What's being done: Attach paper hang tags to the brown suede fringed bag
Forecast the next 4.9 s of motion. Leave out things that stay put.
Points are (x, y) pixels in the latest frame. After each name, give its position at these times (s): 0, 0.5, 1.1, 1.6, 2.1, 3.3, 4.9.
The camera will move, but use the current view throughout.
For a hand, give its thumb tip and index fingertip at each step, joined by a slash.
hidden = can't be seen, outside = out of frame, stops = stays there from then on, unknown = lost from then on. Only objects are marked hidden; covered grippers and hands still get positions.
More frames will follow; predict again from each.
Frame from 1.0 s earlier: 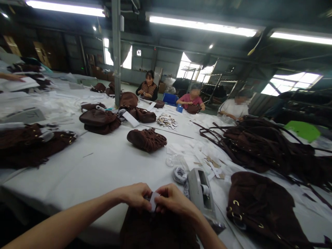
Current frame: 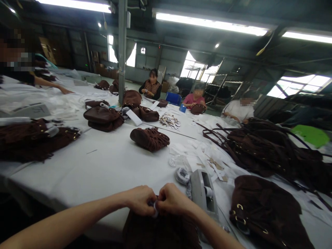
coiled strap in white wrapping: (155, 208) (155, 208) (153, 203) (151, 188) (152, 184) (154, 190) hidden
left hand: (152, 212)/(152, 212) (152, 207)/(153, 210) (151, 206)/(150, 210) (154, 182)/(150, 189) (154, 176)/(150, 185) (156, 183)/(151, 189) unknown
right hand: (161, 204)/(160, 209) (161, 205)/(157, 210) (159, 202)/(156, 205) (166, 192)/(164, 202) (176, 184)/(176, 173) (180, 208)/(174, 197) (204, 162)/(207, 161)

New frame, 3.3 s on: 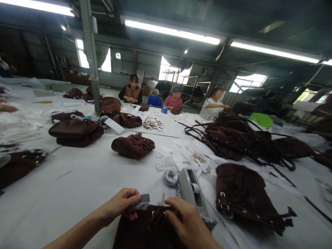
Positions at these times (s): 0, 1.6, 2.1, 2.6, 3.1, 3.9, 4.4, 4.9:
coiled strap in white wrapping: (142, 202) hidden hidden hidden (139, 190) (140, 198) (141, 198) (141, 193)
brown paper strip: hidden hidden (200, 169) (206, 155) (148, 200) (142, 188) (140, 190) (139, 188)
right hand: (169, 214)/(162, 203) (187, 159)/(190, 158) (200, 171)/(203, 173) (205, 156)/(205, 157) (148, 203)/(147, 210) (145, 197)/(143, 200) (144, 196)/(143, 203) (143, 195)/(139, 198)

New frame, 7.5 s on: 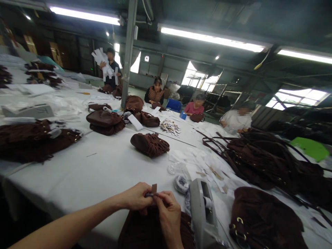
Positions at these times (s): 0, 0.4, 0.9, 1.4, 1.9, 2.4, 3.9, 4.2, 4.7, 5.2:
coiled strap in white wrapping: (149, 196) (150, 197) (148, 197) (152, 197) (148, 192) (153, 200) (159, 191) (157, 190) (155, 189) (153, 189)
left hand: (153, 201)/(153, 205) (152, 200)/(153, 204) (155, 185)/(151, 200) (157, 185)/(153, 199) (155, 198)/(157, 199) (152, 202)/(156, 205) (159, 188)/(156, 193) (157, 184)/(153, 191) (154, 185)/(151, 192) (155, 191)/(152, 193)
right hand: (156, 194)/(154, 194) (157, 203)/(152, 193) (155, 201)/(150, 191) (156, 202)/(153, 196) (156, 196)/(152, 196) (156, 192)/(152, 186) (158, 191)/(155, 196) (160, 188)/(156, 197) (158, 189)/(155, 196) (179, 203)/(172, 206)

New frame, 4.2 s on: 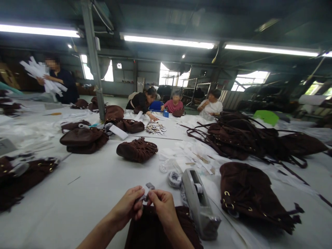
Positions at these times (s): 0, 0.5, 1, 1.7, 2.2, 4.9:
coiled strap in white wrapping: (147, 192) (146, 193) (144, 193) (144, 197) (144, 196) (137, 192)
piece of clear tape: hidden hidden hidden (210, 212) (218, 231) hidden
left hand: (146, 187)/(145, 195) (144, 189)/(144, 196) (146, 194)/(145, 198) (145, 196)/(144, 195) (145, 197)/(143, 196) (137, 188)/(137, 196)
right hand: (149, 190)/(148, 200) (148, 192)/(147, 199) (169, 197)/(165, 202) (211, 210)/(210, 217) (221, 233)/(218, 240) (161, 198)/(160, 192)

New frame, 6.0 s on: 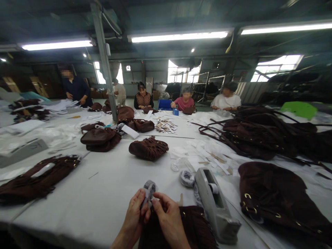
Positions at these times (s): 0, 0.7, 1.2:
right hand: (154, 197)/(153, 193) (155, 196)/(151, 202) (157, 198)/(150, 197)

